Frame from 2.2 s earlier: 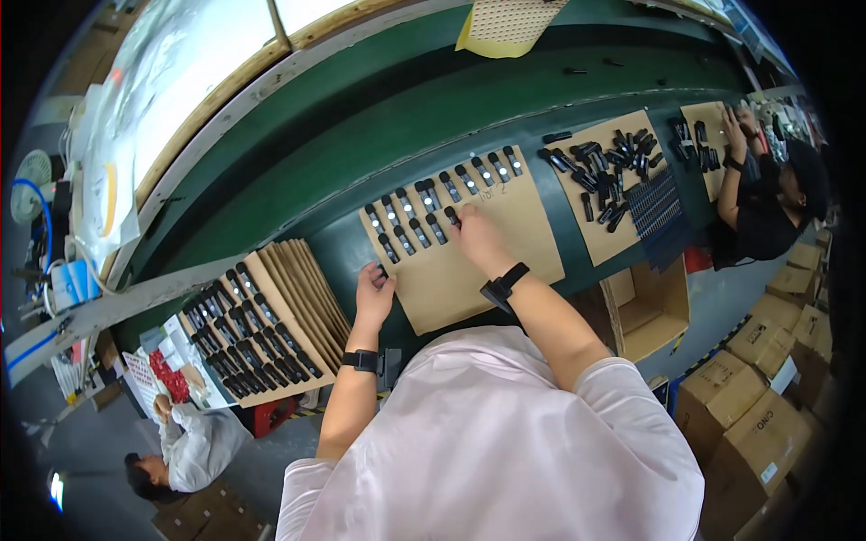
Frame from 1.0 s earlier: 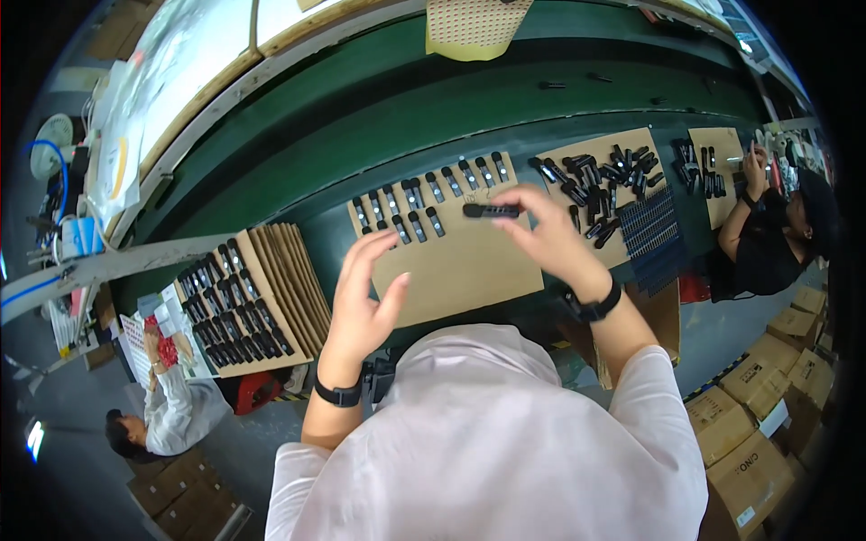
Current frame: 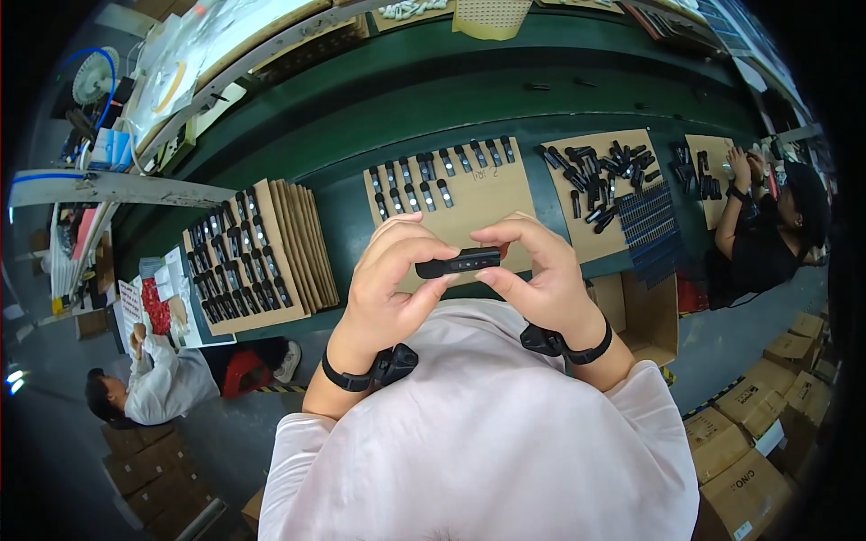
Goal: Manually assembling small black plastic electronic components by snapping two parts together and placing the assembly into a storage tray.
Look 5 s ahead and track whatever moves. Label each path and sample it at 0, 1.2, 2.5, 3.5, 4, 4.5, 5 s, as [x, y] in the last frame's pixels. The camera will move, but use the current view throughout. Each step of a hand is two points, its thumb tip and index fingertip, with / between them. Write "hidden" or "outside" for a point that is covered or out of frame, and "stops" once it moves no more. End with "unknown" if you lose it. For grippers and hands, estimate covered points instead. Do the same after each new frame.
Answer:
small black clip-on microphone: [459, 262] [464, 190] stops
small black clip-on microphone: [539, 87] [539, 87] [445, 81] [355, 196] [398, 213] [473, 192] [475, 182]
left hand: [450, 278]/[448, 252] [370, 244]/[365, 230] [358, 219]/[355, 208] [406, 252]/[402, 227] [413, 253]/[407, 227] [394, 237]/[390, 221] [367, 233]/[366, 220]
right hand: [479, 277]/[479, 246] [466, 200]/[475, 199] [471, 116]/[472, 105] [435, 248]/[429, 221] [449, 248]/[444, 224] [480, 215]/[486, 206] [481, 200]/[492, 196]

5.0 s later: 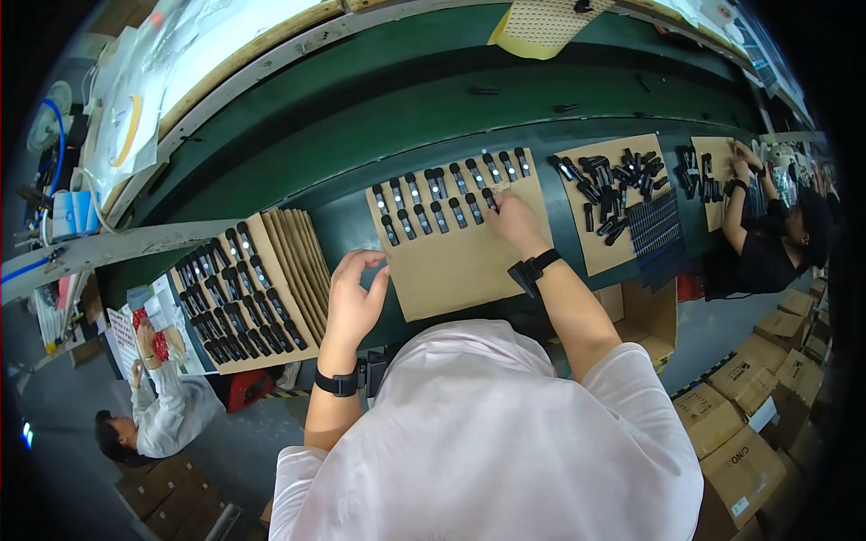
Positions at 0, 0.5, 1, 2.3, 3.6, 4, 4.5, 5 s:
small black clip-on microphone: [483, 91] [483, 91] [460, 105] [468, 348] [492, 263] [511, 202] [505, 197] [504, 198]
small black clip-on microphone: [566, 107] [566, 107] [566, 107] [566, 107] [566, 107] [566, 107] [566, 107] [443, 125]
left hand: [383, 271]/[380, 257] [362, 247]/[360, 235] [351, 252]/[348, 242] [400, 346]/[397, 333] [445, 284]/[445, 263] [427, 210]/[421, 209] [438, 158]/[429, 153] [427, 143]/[420, 132]
right hand: [490, 211]/[501, 206] [481, 130]/[488, 112] [460, 114]/[462, 102] [468, 338]/[465, 318] [496, 273]/[497, 254] [509, 211]/[518, 206] [506, 208]/[515, 203] [543, 240]/[549, 232]

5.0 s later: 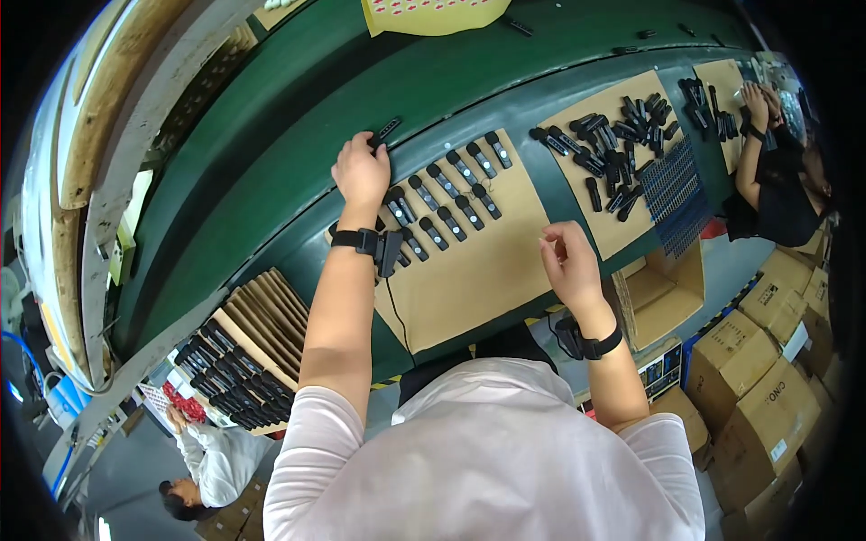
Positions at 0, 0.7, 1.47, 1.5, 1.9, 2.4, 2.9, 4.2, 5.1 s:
small black clip-on microphone: [384, 133] [493, 425] outside outside [498, 401] [505, 193] stops
small black clip-on microphone: [517, 26] [517, 26] [517, 26] [517, 26] [517, 26] [517, 26] [517, 26] [330, 164] outside
left hand: [379, 148]/[368, 137] [431, 328]/[419, 312] [484, 442]/[471, 435] [484, 439]/[472, 432] [456, 368]/[450, 352] [406, 329]/[395, 316] [390, 300]/[382, 286] [346, 334]/[337, 324] [383, 386]/[363, 374]
right hand: [543, 243]/[548, 232] [481, 328]/[483, 305] [514, 429]/[513, 431] [516, 426]/[515, 428] [495, 348]/[491, 333] [502, 193]/[512, 183] [477, 129]/[487, 115] [371, 156]/[371, 138] [413, 377]/[398, 356]

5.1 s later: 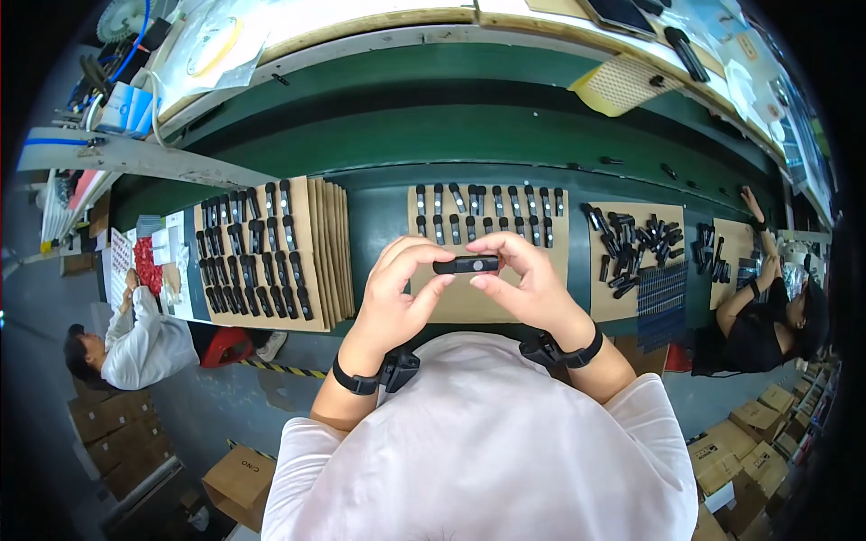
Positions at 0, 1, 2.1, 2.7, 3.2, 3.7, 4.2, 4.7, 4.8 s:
small black clip-on microphone: [467, 265] [591, 470] [563, 369] [569, 243] [564, 228] stops
small black clip-on microphone: [612, 160] [612, 160] [612, 160] [612, 160] [612, 160] [612, 160] [525, 145] [528, 169] [533, 190]
small black clip-on microphone: [578, 166] [578, 166] [578, 166] [578, 166] [578, 166] [579, 162] [588, 170] [603, 182] [611, 206]
left hand: [449, 276]/[445, 256] [495, 349]/[509, 332] [495, 307]/[488, 299] [465, 283]/[464, 264] [456, 258]/[454, 243] [507, 166]/[504, 159] [511, 161]/[509, 149] [510, 190]/[511, 176] [504, 213]/[507, 194]
right hand: [473, 282]/[474, 258] [525, 349]/[529, 332] [532, 306]/[513, 295] [553, 244]/[561, 244] [552, 237]/[563, 238] [569, 183]/[577, 173] [566, 176]/[573, 166] [569, 221]/[575, 206] [567, 243]/[574, 224]

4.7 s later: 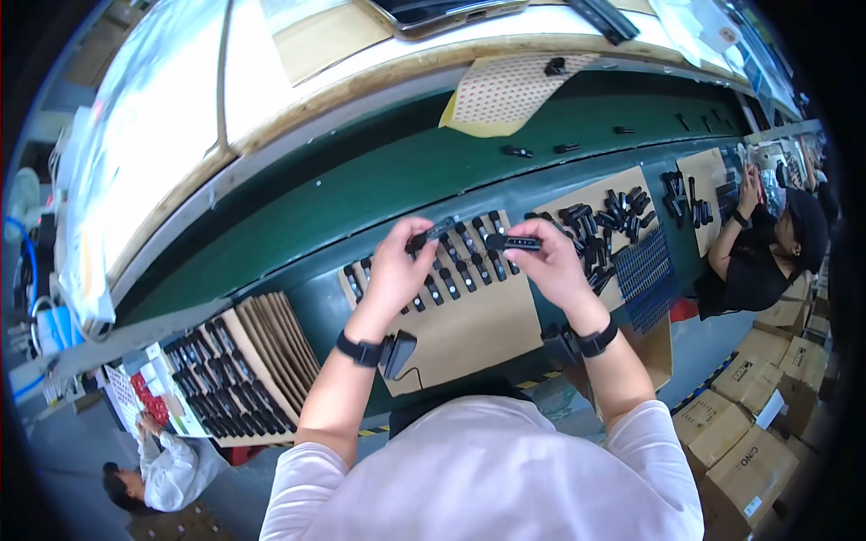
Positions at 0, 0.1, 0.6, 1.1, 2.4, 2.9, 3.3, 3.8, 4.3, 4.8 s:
small black clip-on microphone: [430, 234] [429, 275] [422, 487] [407, 503] [319, 500] [359, 431] [386, 385] [380, 344] [376, 342] [373, 341]
small black clip-on microphone: [514, 242] [516, 285] [505, 488] [481, 505] [378, 509] [374, 425] [394, 379] [397, 332] stops
left hand: [432, 243]/[428, 226] [427, 283]/[423, 262] [417, 442]/[409, 431] [404, 454]/[398, 447] [340, 447]/[318, 429] [372, 393]/[363, 376] [392, 366]/[388, 354] [387, 326]/[379, 320] [383, 327]/[373, 321] [390, 351]/[378, 336]
right hand: [507, 255]/[509, 234] [508, 290]/[509, 266] [494, 421]/[496, 406] [478, 432]/[475, 426] [423, 440]/[407, 436] [399, 396]/[397, 378] [406, 374]/[409, 360] [406, 332]/[411, 320] [405, 331]/[411, 319] [415, 343]/[417, 327]

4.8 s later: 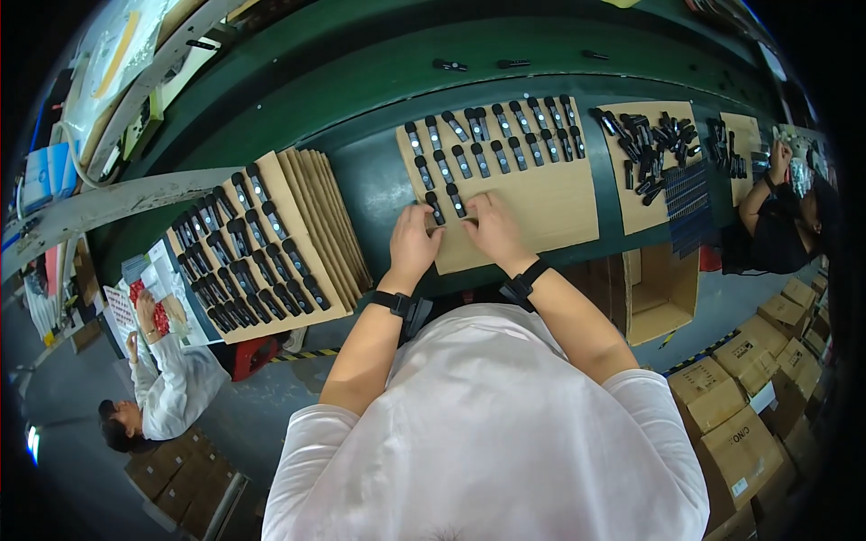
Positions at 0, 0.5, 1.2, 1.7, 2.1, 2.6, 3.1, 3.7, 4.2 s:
small black clip-on microphone: [451, 65] [451, 65] [417, 61] [446, 83] [536, 263] [525, 404] [520, 367] [489, 221] [476, 194]
small black clip-on microphone: [513, 64] [513, 64] [475, 46] [551, 15] hidden hidden hidden [539, 297] hidden
left hand: [439, 229]/[428, 211] [425, 184]/[414, 170] [401, 85]/[398, 73] [424, 131]/[416, 115] [461, 246]/[450, 226] [475, 300]/[467, 275] [469, 296]/[457, 266] [441, 241]/[436, 217] [402, 245]/[398, 231]
right hand: [467, 222]/[472, 205] [478, 185]/[483, 179] [480, 78]/[479, 66] [507, 118]/[505, 114] [505, 242]/[496, 213] [508, 300]/[504, 271] [513, 294]/[515, 268] [492, 231]/[500, 213] [476, 205]/[487, 194]

